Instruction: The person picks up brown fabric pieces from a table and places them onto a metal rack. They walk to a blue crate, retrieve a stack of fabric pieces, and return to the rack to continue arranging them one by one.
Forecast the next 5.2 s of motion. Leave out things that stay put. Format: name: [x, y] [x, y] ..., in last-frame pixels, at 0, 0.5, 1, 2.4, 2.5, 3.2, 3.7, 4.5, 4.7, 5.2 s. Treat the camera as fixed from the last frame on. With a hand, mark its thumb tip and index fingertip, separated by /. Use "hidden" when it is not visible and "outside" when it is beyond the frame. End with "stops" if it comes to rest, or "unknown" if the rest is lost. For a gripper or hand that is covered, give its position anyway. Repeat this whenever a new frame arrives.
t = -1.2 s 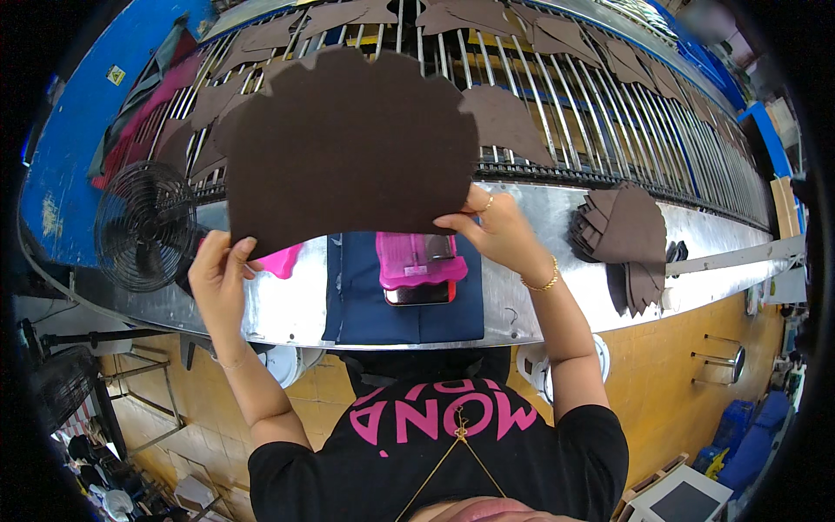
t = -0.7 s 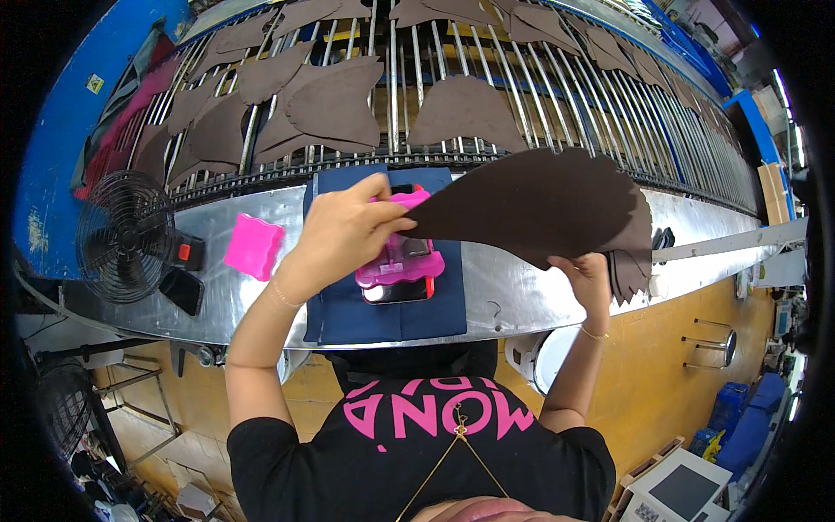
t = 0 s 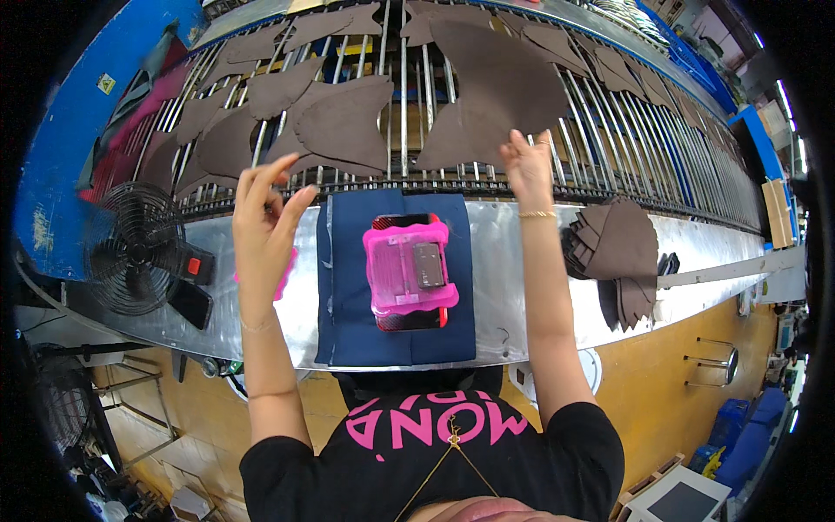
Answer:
brown scalloped fabric piece: [502, 81] [450, 124] [450, 124] [450, 124] [450, 124] [450, 124] [450, 124] hidden hidden hidden
brown scalloped fabric piece: [624, 241] [624, 241] [626, 244] [342, 159] [362, 166] [605, 244] [510, 110] [426, 109] stops
left hand: [313, 191]/[299, 157] [276, 220]/[258, 189] [306, 213]/[292, 181] [234, 252]/[229, 249] [251, 256]/[246, 254] [490, 220]/[488, 215] [545, 63]/[555, 31] [271, 221]/[250, 186] [297, 222]/[277, 185] [322, 245]/[301, 202]
right hand: [513, 133]/[534, 120] [498, 145]/[512, 149] [640, 269]/[656, 275] [427, 239]/[432, 223] [445, 243]/[444, 225] [605, 286]/[616, 274] [536, 151]/[539, 135] [604, 213]/[613, 214] [633, 281]/[647, 288] [626, 276]/[644, 286]

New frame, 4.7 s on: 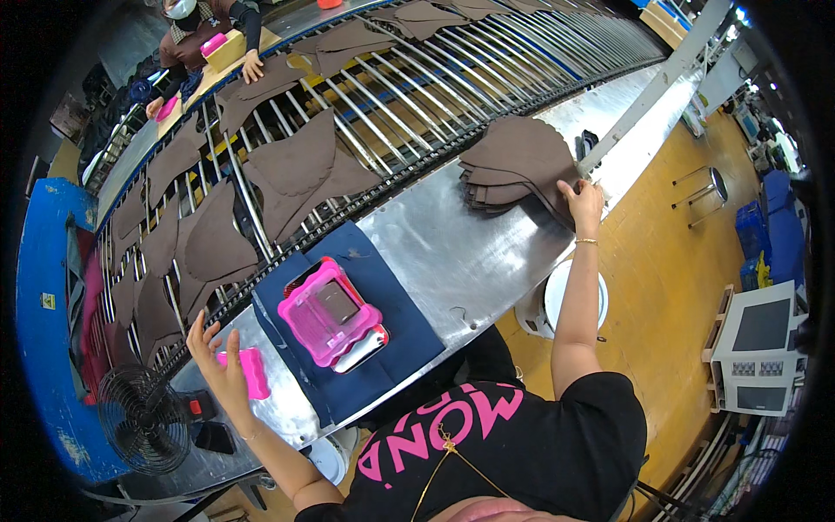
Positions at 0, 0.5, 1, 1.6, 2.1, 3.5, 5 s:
brown scalloped fabric piece: [528, 153] [525, 152] [463, 104] [216, 275] [370, 236] [207, 184] [198, 205]
brown scalloped fabric piece: hidden hidden hidden [517, 155] [517, 155] [517, 155] [466, 104]
left hand: [232, 331]/[202, 313] [256, 338]/[221, 316] [260, 315]/[220, 290] [184, 375]/[182, 373] [292, 327]/[287, 319] [217, 202]/[211, 218] [245, 265]/[233, 244]
right hand: [560, 181]/[579, 177] [553, 181]/[576, 178] [517, 141]/[516, 116] [323, 288]/[314, 271] [441, 251]/[442, 247] [560, 160]/[561, 151] [536, 153]/[530, 131]

